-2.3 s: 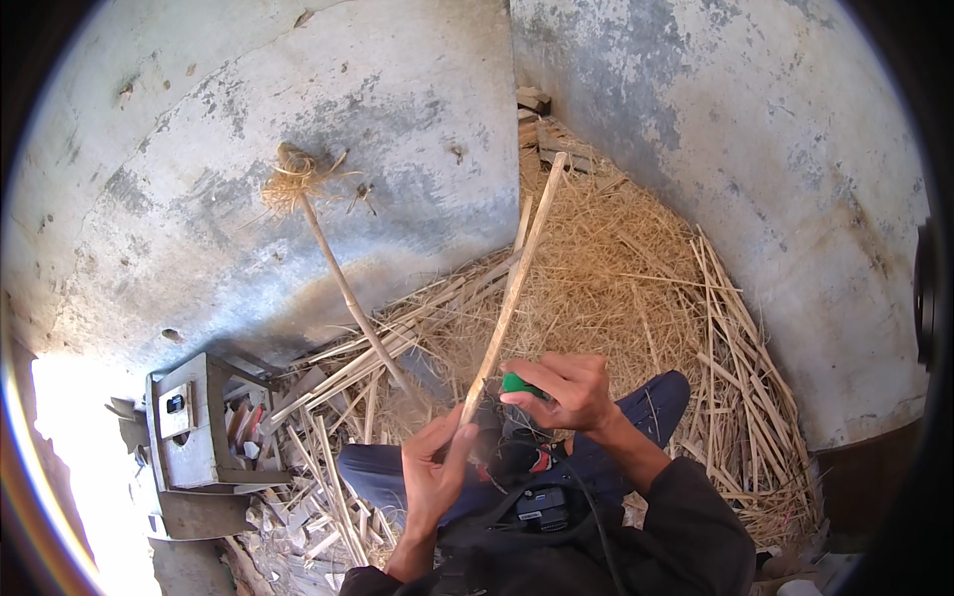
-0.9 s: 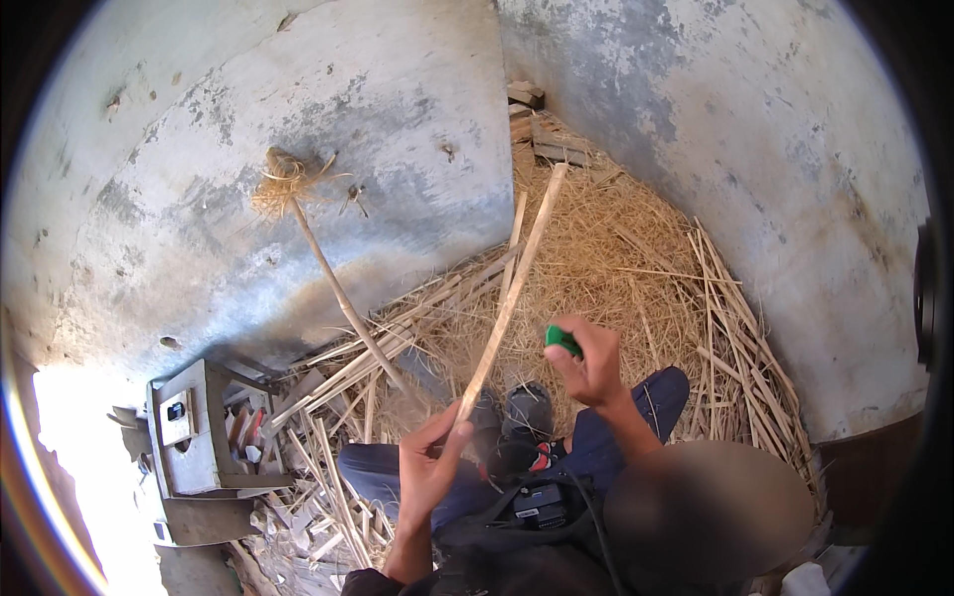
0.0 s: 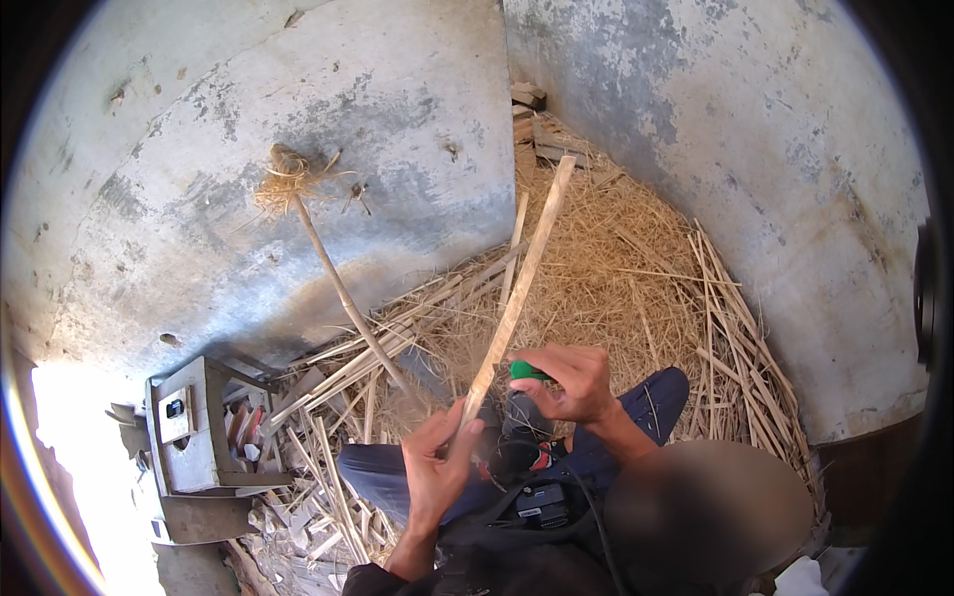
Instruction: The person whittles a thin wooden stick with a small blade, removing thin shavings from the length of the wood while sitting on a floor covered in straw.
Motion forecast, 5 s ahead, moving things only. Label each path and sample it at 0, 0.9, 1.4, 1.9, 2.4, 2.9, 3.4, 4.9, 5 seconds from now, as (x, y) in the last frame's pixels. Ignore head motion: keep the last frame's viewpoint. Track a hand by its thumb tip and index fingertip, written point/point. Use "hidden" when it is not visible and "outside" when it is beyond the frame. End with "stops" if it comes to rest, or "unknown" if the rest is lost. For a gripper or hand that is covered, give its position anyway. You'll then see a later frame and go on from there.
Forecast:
flat pale wooden stick: (517, 298) (521, 310) (525, 301) (525, 325) (521, 335) (523, 302) (518, 304) (507, 334) (504, 342)
green utility knife: (525, 371) (546, 366) (525, 380) (557, 341) (615, 275) (519, 379) (519, 376) (536, 339) (543, 323)
left hand: (479, 422)/(470, 398) (473, 429)/(469, 404) (479, 424)/(469, 397) (481, 435)/(475, 412) (469, 441)/(474, 427) (472, 418)/(493, 408) (472, 418)/(484, 404) (464, 437)/(479, 432) (462, 440)/(478, 436)
right hand: (510, 385)/(517, 357) (526, 379)/(533, 355) (508, 392)/(522, 369) (538, 347)/(547, 330) (616, 275)/(610, 269) (504, 393)/(520, 369) (503, 389)/(520, 366) (525, 340)/(535, 325) (528, 329)/(539, 314)

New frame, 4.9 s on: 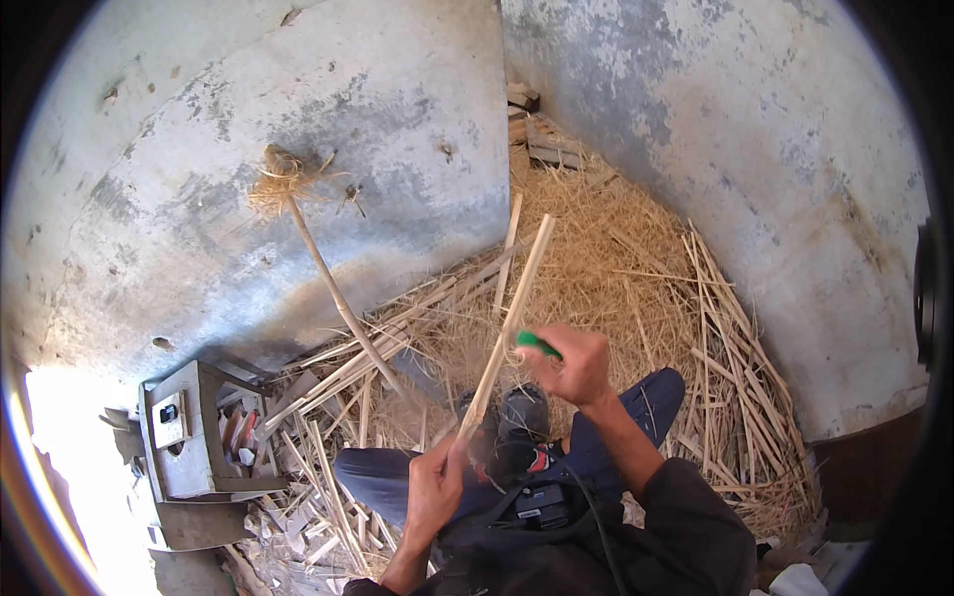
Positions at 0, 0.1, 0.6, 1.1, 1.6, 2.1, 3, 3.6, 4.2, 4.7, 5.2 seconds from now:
flat pale wooden stick: (504, 338) (501, 346) (490, 356) (464, 380) (490, 315) (510, 291) (511, 305) (512, 320) (526, 349) (538, 382) (500, 300)
green utility knife: (534, 343) (540, 327) (536, 311) (624, 243) (560, 313) (527, 385) (529, 386) (545, 353) (602, 283) (652, 232) (540, 359)
left hand: (462, 442)/(477, 436) (460, 445)/(476, 441) (451, 452)/(461, 446) (435, 473)/(455, 473) (453, 426)/(473, 421) (467, 424)/(492, 419) (465, 436)/(483, 455) (466, 442)/(476, 468) (474, 446)/(485, 476) (475, 468)/(480, 490) (460, 415)/(472, 438)
right hand: (522, 344)/(533, 328) (526, 332)/(536, 318) (521, 317)/(532, 302) (612, 232)/(613, 239) (542, 324)/(545, 309) (513, 403)/(518, 369) (512, 403)/(520, 369) (527, 367)/(537, 341) (585, 281)/(591, 272) (652, 230)/(639, 229) (520, 373)/(529, 349)

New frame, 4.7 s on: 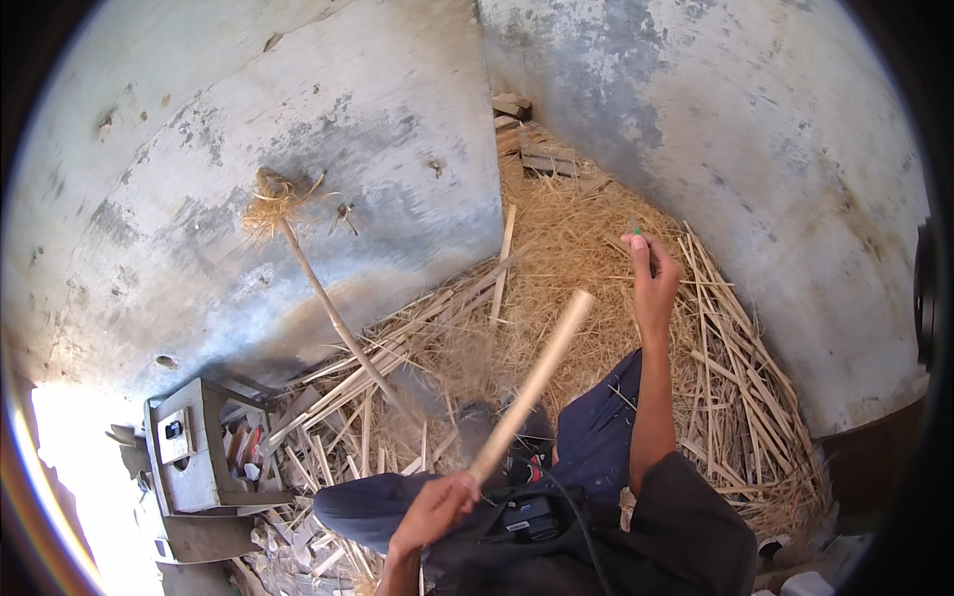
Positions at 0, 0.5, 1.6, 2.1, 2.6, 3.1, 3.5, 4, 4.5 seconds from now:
flat pale wooden stick: (529, 393) (486, 314) (497, 314) (491, 340) (508, 325) (502, 334) (493, 345) (497, 384) (496, 334)
green utility knife: (639, 238) (527, 371) (501, 404) (565, 333) (503, 408) (505, 401) (507, 386) (625, 257) (516, 382)
left hand: (468, 480)/(474, 501) (450, 428)/(463, 450) (446, 424)/(460, 461) (442, 444)/(453, 477) (449, 433)/(464, 458) (444, 434)/(456, 470) (441, 444)/(460, 468) (445, 472)/(455, 498) (451, 437)/(459, 451)
right hand: (638, 237)/(626, 236) (506, 386)/(516, 362) (491, 409)/(498, 381) (545, 337)/(548, 317) (488, 419)/(497, 396) (488, 411)/(500, 386) (491, 398)/(503, 372) (612, 257)/(606, 256) (498, 397)/(509, 371)

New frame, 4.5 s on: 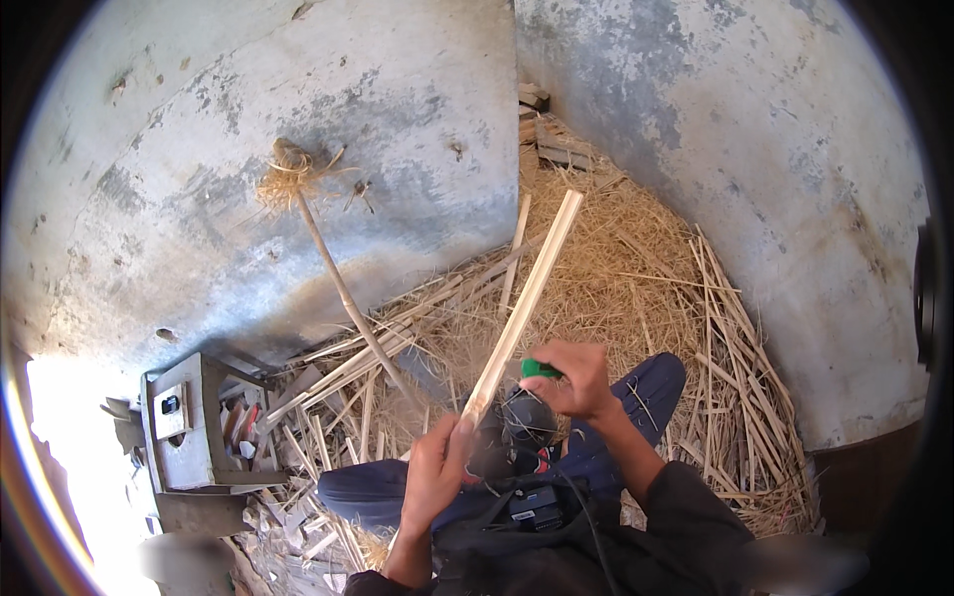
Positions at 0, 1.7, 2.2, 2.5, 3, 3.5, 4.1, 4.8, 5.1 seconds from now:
flat pale wooden stick: (517, 320) (514, 364) (513, 360) (480, 359) (511, 328) (495, 334) (534, 306) (540, 298) (539, 298)
green utility knife: (537, 370) (593, 287) (596, 281) (648, 252) (556, 322) (588, 316) (532, 376) stops
left hand: (466, 423)/(472, 438) (469, 459)/(477, 479) (459, 451)/(468, 477) (437, 458)/(449, 477) (458, 423)/(466, 426) (449, 417)/(451, 416) (475, 421)/(483, 399) (481, 423)/(483, 395) (482, 425)/(481, 394)
right hand: (517, 383)/(529, 358) (574, 283)/(581, 277) (583, 275)/(588, 270) (633, 238)/(631, 244) (550, 335)/(554, 316) (573, 324)/(582, 306) (514, 390)/(523, 363) stops

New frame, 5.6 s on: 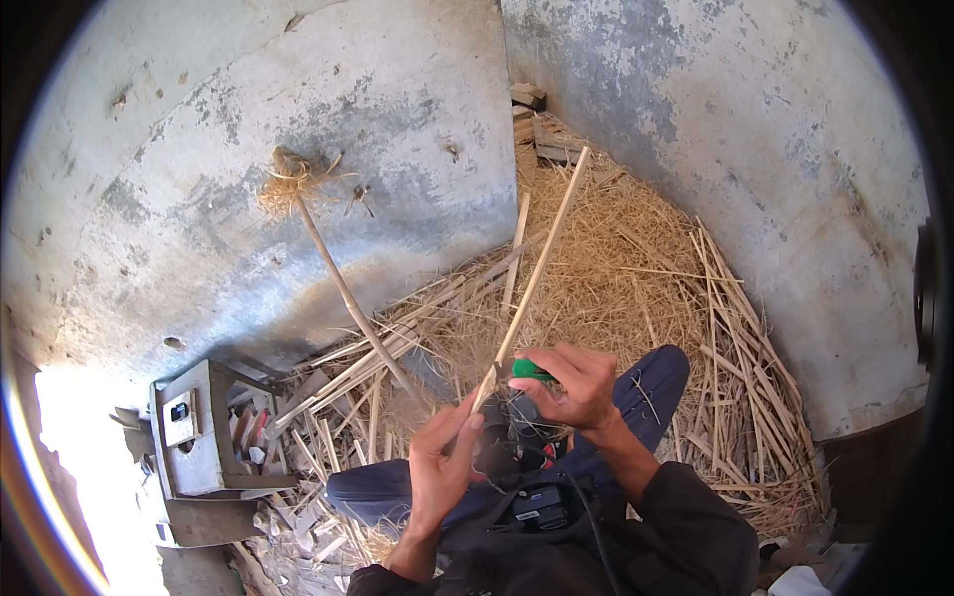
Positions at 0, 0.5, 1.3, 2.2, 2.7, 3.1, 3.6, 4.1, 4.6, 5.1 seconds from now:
flat pale wooden stick: (531, 292) (528, 339) (531, 313) (525, 299) (523, 305) (520, 352) (512, 340) (520, 322) (514, 289) (512, 300)
green utility knife: (528, 370) (600, 283) (542, 352) (522, 378) (526, 372) (600, 273) (601, 278) (542, 347) (515, 374) (516, 372)
left hand: (479, 419)/(478, 388) (477, 446)/(480, 423) (480, 426)/(483, 395) (478, 415)/(475, 385) (477, 422)/(474, 390) (476, 453)/(474, 431) (465, 440)/(474, 468) (471, 432)/(482, 445) (469, 414)/(482, 401) (468, 422)/(473, 434)
right hand: (511, 379)/(525, 353) (580, 279)/(590, 272) (522, 363)/(536, 341) (504, 388)/(521, 364) (515, 373)/(530, 354) (586, 263)/(591, 255) (588, 276)/(588, 271) (523, 358)/(536, 339) (495, 387)/(511, 363) (500, 384)/(517, 360)

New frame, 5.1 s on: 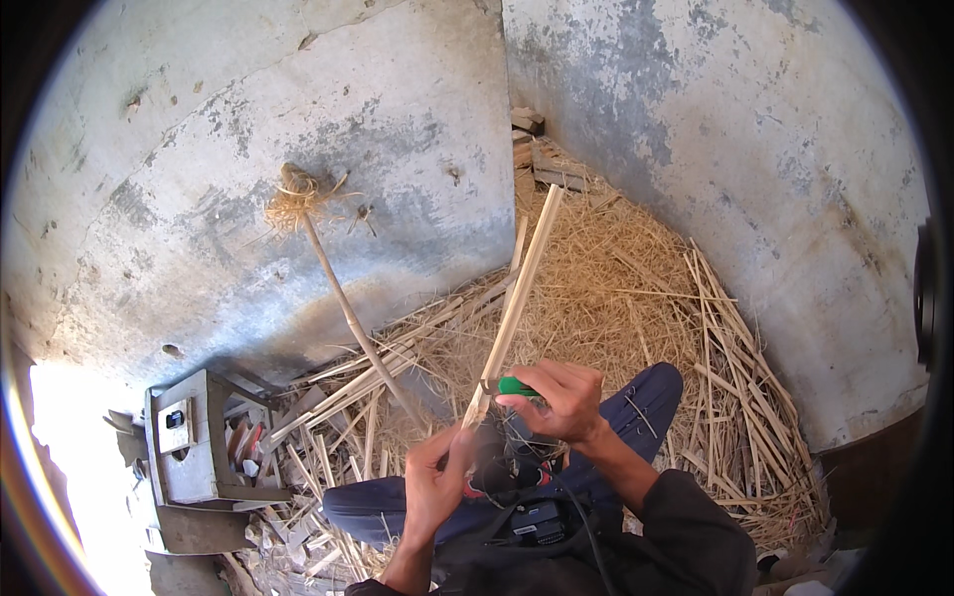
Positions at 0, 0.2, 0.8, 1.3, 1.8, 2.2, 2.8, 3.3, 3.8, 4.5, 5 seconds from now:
flat pale wooden stick: (511, 317) (507, 323) (525, 396) (498, 345) (526, 338) (527, 334) (501, 304) (509, 315) (501, 322) (499, 335) (488, 363)
green utility knife: (514, 386) (515, 384) (621, 263) (562, 330) (564, 338) (561, 348) (511, 395) (524, 378) (520, 378) (524, 372) (546, 326)
left hand: (468, 434)/(473, 446) (463, 437)/(469, 453) (467, 481)/(473, 494) (462, 435)/(480, 442) (488, 421)/(503, 415) (484, 411)/(502, 416) (461, 392)/(480, 407) (466, 401)/(481, 420) (459, 407)/(469, 425) (453, 425)/(461, 447) (449, 442)/(456, 466)
right hand: (499, 397)/(516, 374) (499, 394)/(514, 373) (604, 258)/(604, 269) (532, 332)/(523, 322) (528, 340)/(517, 336) (527, 356)/(520, 339) (496, 409)/(504, 380) (508, 391)/(516, 363) (503, 389)/(513, 363) (506, 381)/(516, 355) (526, 331)/(537, 312)

